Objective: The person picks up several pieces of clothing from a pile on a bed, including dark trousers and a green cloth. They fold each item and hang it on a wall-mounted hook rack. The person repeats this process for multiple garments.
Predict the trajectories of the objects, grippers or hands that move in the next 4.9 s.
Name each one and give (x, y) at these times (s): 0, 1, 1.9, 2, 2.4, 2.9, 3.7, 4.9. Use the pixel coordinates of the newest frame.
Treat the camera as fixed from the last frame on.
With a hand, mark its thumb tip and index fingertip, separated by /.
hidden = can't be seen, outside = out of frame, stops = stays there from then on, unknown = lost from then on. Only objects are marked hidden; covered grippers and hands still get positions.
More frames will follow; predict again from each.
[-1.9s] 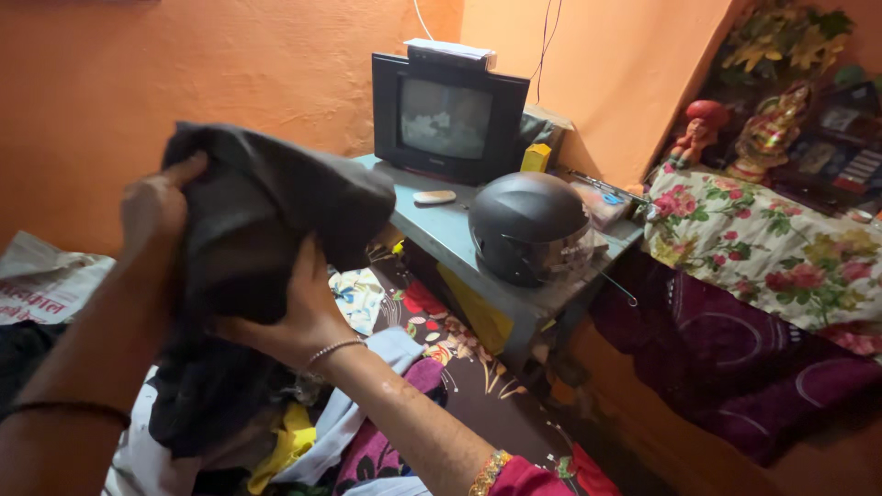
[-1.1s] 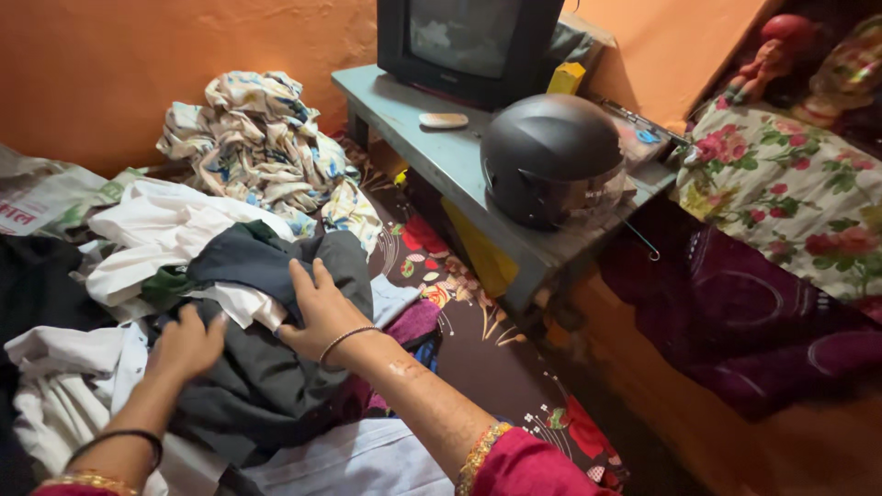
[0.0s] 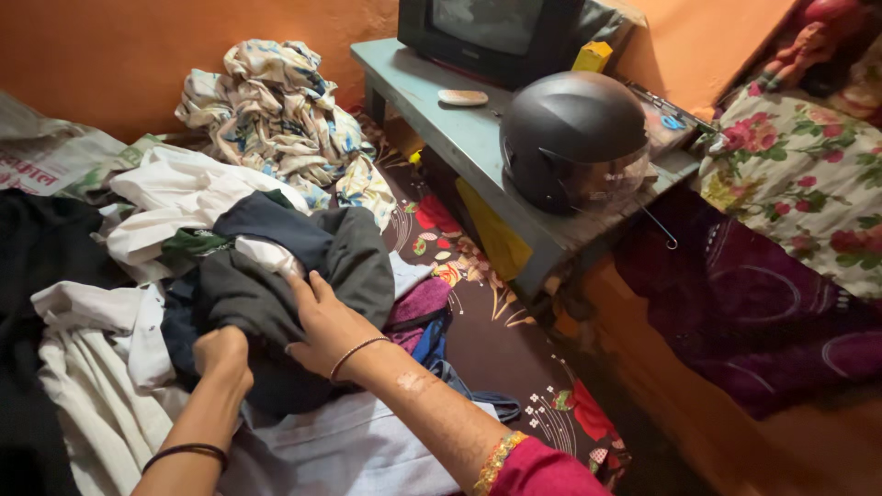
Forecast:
dark grey trousers: (283, 303) (281, 328) (243, 260) (251, 271) (289, 346) (331, 298) (319, 269) (370, 253)
left hand: (229, 328)/(227, 334) (256, 165)/(262, 171) (231, 260)/(250, 245) (210, 247)/(246, 227) (260, 261)/(270, 273) (199, 90)/(252, 97) (307, 211)/(315, 188) (346, 138)/(355, 155)
right hand: (292, 353)/(293, 269) (284, 298)/(308, 198) (308, 85)/(286, 93) (295, 130)/(307, 124) (325, 220)/(339, 192) (213, 326)/(318, 192) (364, 101)/(358, 110) (368, 167)/(375, 188)

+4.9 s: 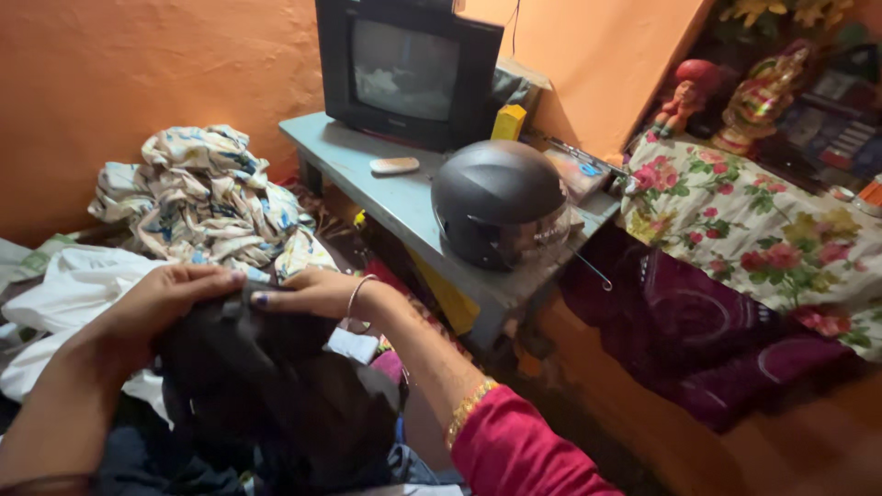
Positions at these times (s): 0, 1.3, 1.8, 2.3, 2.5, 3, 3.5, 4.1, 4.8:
dark grey trousers: (276, 393) outside outside hidden hidden hidden hidden outside outside
left hand: (235, 283)/(249, 294) (651, 356)/(601, 264) outside unknown
right hand: (264, 304)/(281, 314) (878, 226)/(793, 180) unknown

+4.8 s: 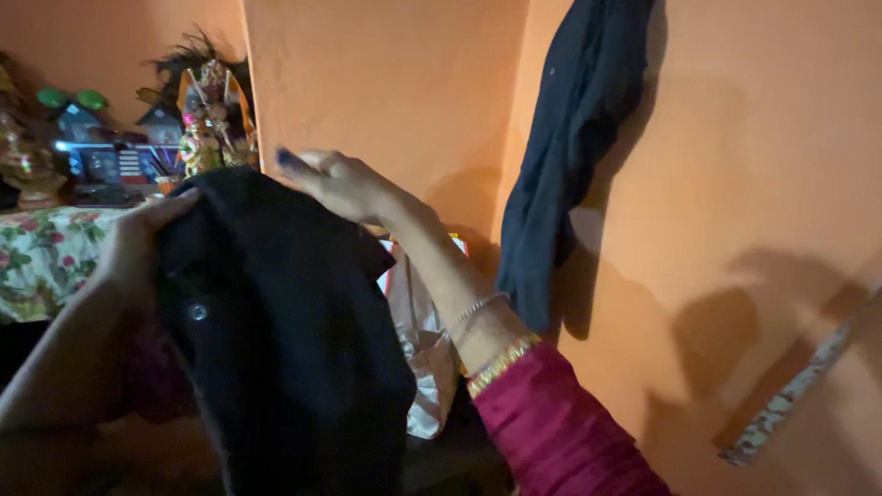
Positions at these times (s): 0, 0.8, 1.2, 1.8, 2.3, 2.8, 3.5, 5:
dark grey trousers: (289, 344) (324, 309) (398, 269) (435, 199) (486, 165) (536, 94) (628, 69) (674, 35)
left hand: (193, 196)/(216, 197) (279, 179)/(299, 182) (323, 148)/(349, 164) (393, 111)/(424, 117) (452, 109)/(475, 86) (500, 6)/(513, 15) outside outside
right hand: (276, 166)/(290, 194) (309, 166)/(307, 173) (371, 99)/(372, 123) (450, 31)/(449, 50) outside/(512, 2) outside outside outside

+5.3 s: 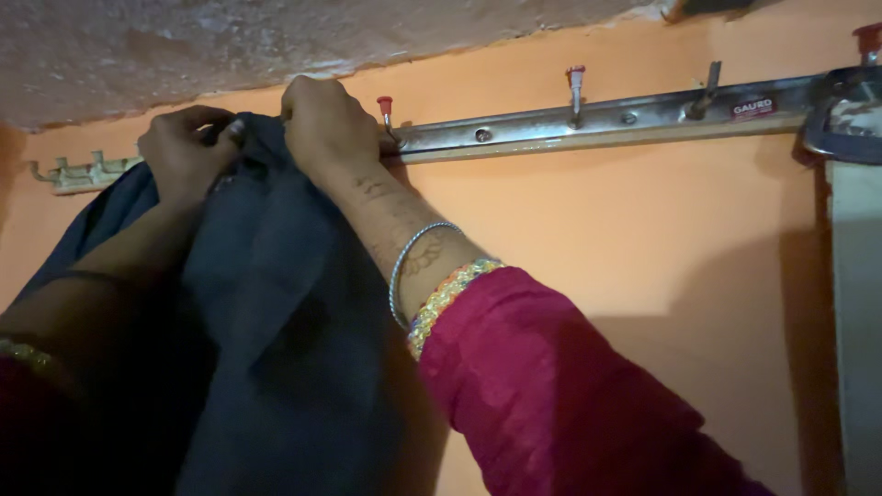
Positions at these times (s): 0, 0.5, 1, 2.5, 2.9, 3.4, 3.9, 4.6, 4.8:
dark grey trousers: (283, 324) (262, 291) (234, 295) (237, 329) (206, 345) (210, 367) (225, 366) (268, 463) (254, 472)
left hand: (238, 124)/(225, 115) (205, 78)/(199, 72) (209, 102)/(198, 98) (249, 161)/(253, 135) (179, 159)/(241, 168) (247, 291)/(225, 238) (217, 315)/(204, 299) outside/(160, 482) outside
right hand: (296, 118)/(293, 115) (269, 72)/(272, 63) (263, 110)/(262, 109) (211, 185)/(298, 131) (176, 248)/(304, 177) (237, 234)/(292, 202) (217, 366)/(262, 313) (237, 454)/(246, 429) outside/(233, 457)

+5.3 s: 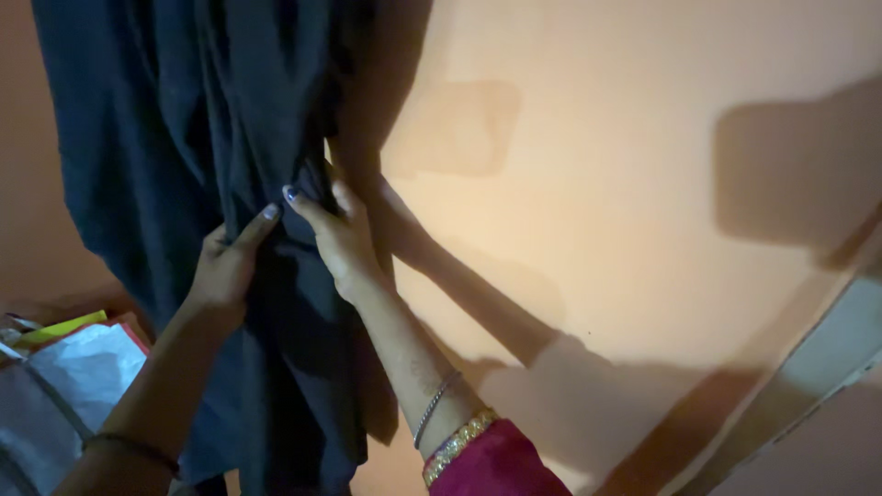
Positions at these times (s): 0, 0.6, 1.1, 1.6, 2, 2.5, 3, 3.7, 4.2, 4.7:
dark grey trousers: (289, 179) (263, 201) hidden hidden hidden outside stops
left hand: (270, 214)/(280, 221) (261, 246)/(263, 245) (158, 84)/outside outside outside outside outside unknown
right hand: (287, 197)/(304, 163) (273, 221)/(320, 172) outside outside outside outside outside unknown

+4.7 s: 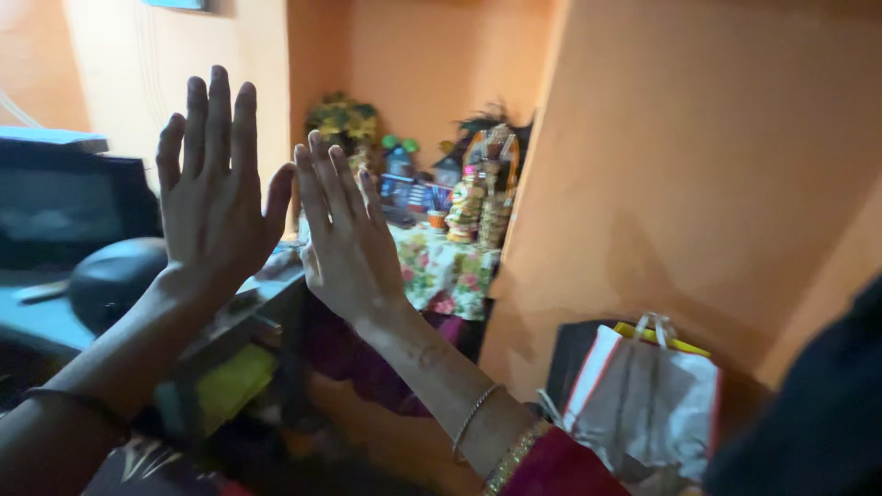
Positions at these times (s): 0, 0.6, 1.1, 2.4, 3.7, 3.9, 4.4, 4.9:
left hand: (286, 169)/(243, 89) (30, 269)/outside outside unknown
right hand: (316, 240)/(307, 153) (52, 325)/(31, 201) outside outside outside outside outside outside

